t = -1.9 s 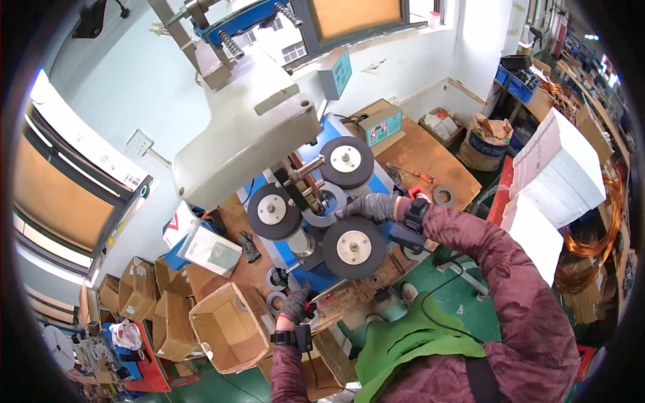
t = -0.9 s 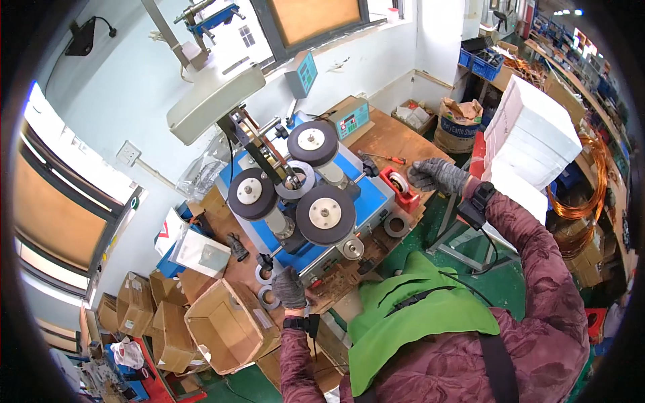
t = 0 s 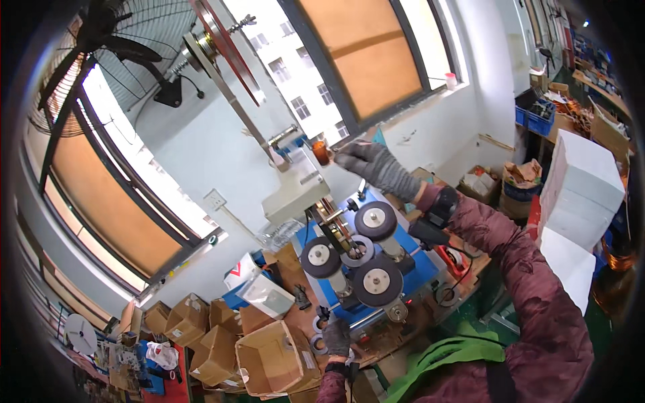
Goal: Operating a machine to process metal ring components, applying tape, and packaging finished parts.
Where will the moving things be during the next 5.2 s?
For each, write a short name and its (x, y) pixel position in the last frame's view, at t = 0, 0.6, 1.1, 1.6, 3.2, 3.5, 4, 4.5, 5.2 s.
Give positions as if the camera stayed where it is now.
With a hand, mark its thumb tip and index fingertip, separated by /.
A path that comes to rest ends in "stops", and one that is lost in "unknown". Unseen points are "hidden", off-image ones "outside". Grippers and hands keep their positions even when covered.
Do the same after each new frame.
small dark scissors: hidden hidden hidden hidden hidden hidden hidden outside (375, 384)
left hand: (344, 324)/(341, 319) (313, 317)/(311, 312) (380, 296)/(380, 291) (361, 268)/(357, 264) (444, 294)/(442, 292) (444, 311)/(444, 310) (452, 336)/(447, 336) outside (389, 387)/(385, 388)
right hand: (341, 165)/(341, 163) (342, 226)/(343, 223) (391, 298)/(389, 294) (397, 287)/(395, 284) (352, 244)/(351, 238) (362, 242)/(359, 234) (363, 237)/(360, 233) (355, 246)/(353, 238) (353, 245)/(352, 240)

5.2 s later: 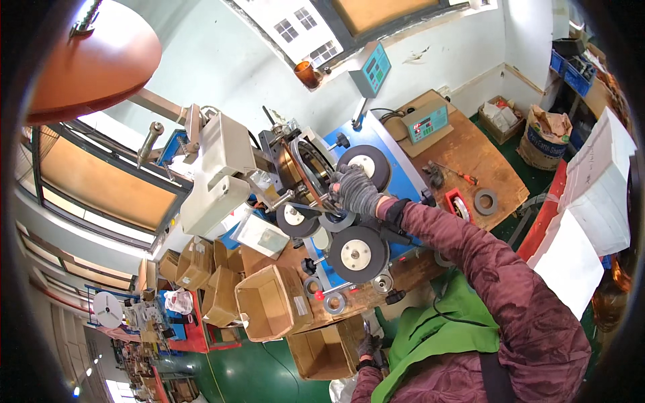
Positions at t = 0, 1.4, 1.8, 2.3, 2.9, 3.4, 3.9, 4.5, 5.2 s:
tape-wrapped metal ring: (335, 301) (335, 301) (335, 301) (335, 301) (335, 301) (335, 301) (339, 298) (349, 352) (360, 396)
small dark scissors: (367, 328) (374, 332) (375, 333) (373, 333) (343, 334) (404, 311) (417, 333) (378, 319) hidden
left hand: (378, 335)/(376, 335) (379, 337)/(383, 342) (375, 337)/(382, 340) (382, 339)/(380, 343) (350, 341)/(353, 334) (381, 329)/(379, 324) (351, 306)/(349, 296) (344, 354)/(343, 346) (349, 401)/(344, 393)
right hand: (338, 198)/(339, 190) (339, 197)/(341, 190) (339, 198)/(339, 189) (338, 198)/(337, 190) (378, 246)/(380, 239) (398, 322)/(394, 320) (413, 339)/(411, 336) (369, 326)/(374, 330) outside

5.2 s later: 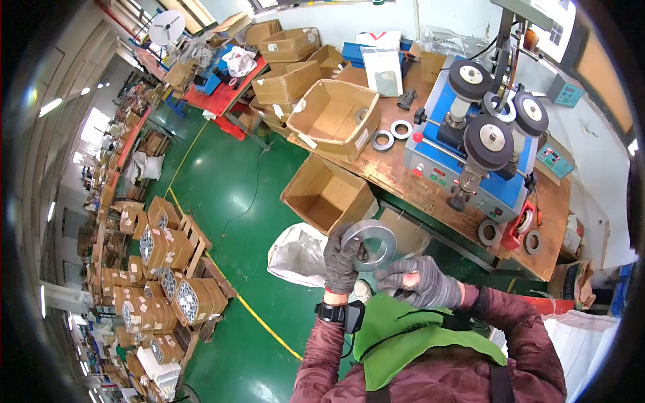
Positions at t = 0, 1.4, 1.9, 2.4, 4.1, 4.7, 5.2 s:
tape-wrapped metal ring: (369, 245) (343, 268) (356, 268) (348, 271) (363, 284) (346, 268) (351, 272)
small dark scissors: hidden hidden hidden hidden (376, 244) (450, 222) hidden
left hand: (356, 239)/(353, 229) (330, 254)/(340, 249) (334, 253)/(357, 244) (342, 251)/(354, 246) (351, 270)/(361, 260) (321, 240)/(339, 255) (332, 238)/(356, 244)
right hand: (393, 291)/(381, 284) (360, 270)/(366, 244) (358, 264)/(360, 233) (364, 275)/(350, 265) (367, 259)/(365, 262) (439, 233)/(443, 223) (356, 267)/(343, 252)

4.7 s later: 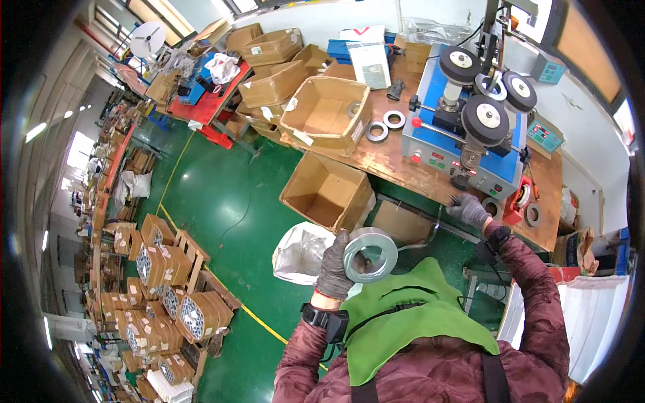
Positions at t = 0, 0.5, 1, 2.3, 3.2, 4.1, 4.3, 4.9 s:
tape-wrapped metal ring: (369, 255) (374, 258) (376, 264) (378, 262) (370, 259) (383, 263) stops
small dark scissors: (455, 201) hidden hidden (430, 218) hidden hidden hidden hidden
left hand: (337, 231)/(357, 244) (348, 228)/(373, 231) (355, 238)/(373, 243) (350, 234)/(368, 252) (347, 234)/(365, 232) (351, 235)/(368, 241) (363, 248)/(363, 239) (367, 257)/(365, 234)
right hand: (446, 213)/(448, 204) (379, 252)/(364, 239) (397, 270)/(382, 255) (425, 236)/(427, 228) (375, 250)/(365, 222) (393, 245)/(391, 234) (393, 230)/(394, 221) (393, 229)/(392, 225)

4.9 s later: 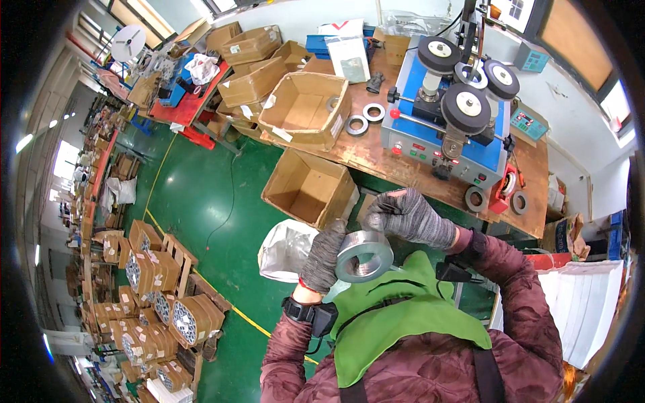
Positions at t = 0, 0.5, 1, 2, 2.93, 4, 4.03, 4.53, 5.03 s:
tape-wrapped metal ring: (364, 257) (362, 250) (337, 236) (277, 304) (279, 283) (397, 231) (401, 230) (419, 229) (425, 231)
small dark scissors: hidden (386, 202) (351, 208) hidden hidden (444, 187) stops
left hand: (349, 253)/(346, 229) (340, 220)/(350, 226) (337, 240)/(333, 233) (273, 300)/(273, 302) (276, 283)/(273, 281) (397, 225)/(390, 223) (401, 224)/(395, 222) (421, 225)/(414, 220) (428, 229)/(421, 223)
right hand: (372, 223)/(371, 219) (372, 221)/(375, 228) (347, 219)/(349, 226) (296, 256)/(305, 250) (306, 253)/(310, 257) (470, 219)/(476, 216) (477, 218)/(483, 215) (492, 202)/(497, 204) (487, 219)/(487, 218)

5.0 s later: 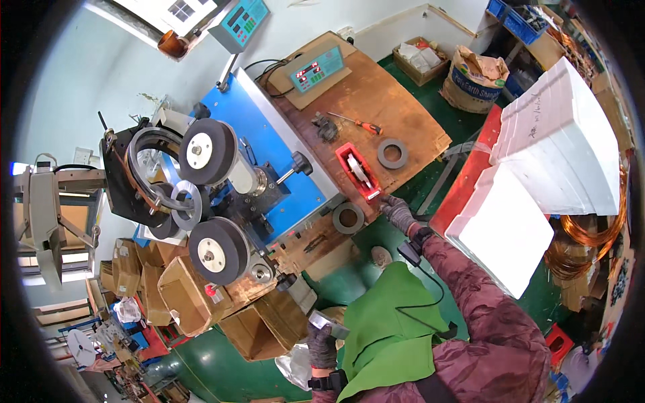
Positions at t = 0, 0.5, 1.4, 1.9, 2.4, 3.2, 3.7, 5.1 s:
tape-wrapped metal ring: (329, 324) (329, 327) (321, 325) (310, 349) (326, 336) (319, 303) (313, 283) (322, 326)
left hand: (326, 328)/(321, 317) (325, 332)/(320, 321) (325, 333)/(317, 313) (313, 360)/(302, 330) (332, 363)/(320, 336) (317, 325)/(312, 322) (302, 337)/(285, 324) (331, 336)/(322, 327)
right hand: (381, 208)/(379, 205) (375, 199)/(379, 201) (336, 336)/(336, 328) (333, 344)/(320, 321) (320, 324)/(313, 312) (323, 286)/(328, 273) (318, 279)/(327, 264) (374, 185)/(380, 177)

